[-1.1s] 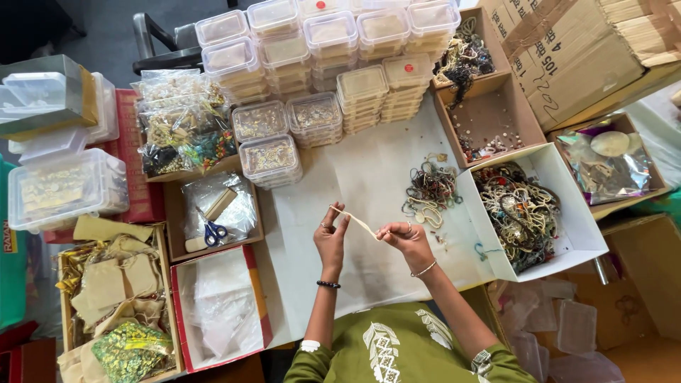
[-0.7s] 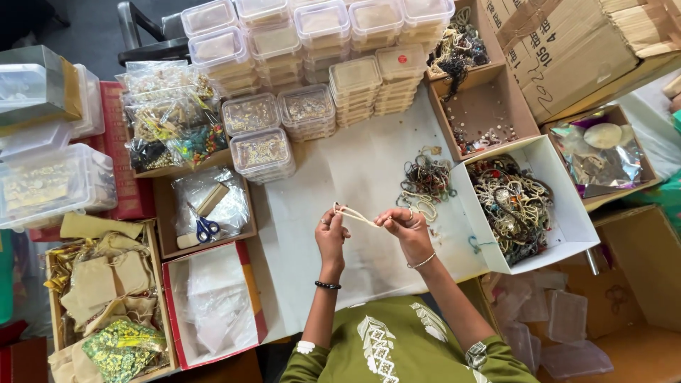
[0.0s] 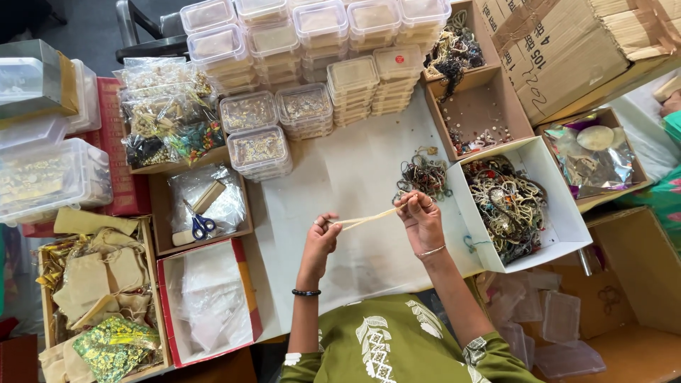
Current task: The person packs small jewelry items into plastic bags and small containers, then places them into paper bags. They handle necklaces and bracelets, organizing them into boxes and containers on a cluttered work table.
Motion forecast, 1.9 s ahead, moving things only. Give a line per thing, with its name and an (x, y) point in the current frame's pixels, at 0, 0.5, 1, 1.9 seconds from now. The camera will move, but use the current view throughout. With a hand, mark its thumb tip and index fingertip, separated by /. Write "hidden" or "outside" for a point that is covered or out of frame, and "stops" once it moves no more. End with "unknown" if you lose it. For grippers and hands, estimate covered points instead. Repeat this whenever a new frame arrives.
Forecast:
left hand: (337, 224)/(336, 215) (342, 220)/(338, 194) (345, 218)/(350, 224) (347, 223)/(344, 220)
right hand: (415, 200)/(410, 197) (409, 202)/(405, 202) (409, 198)/(404, 198) (387, 209)/(382, 211)

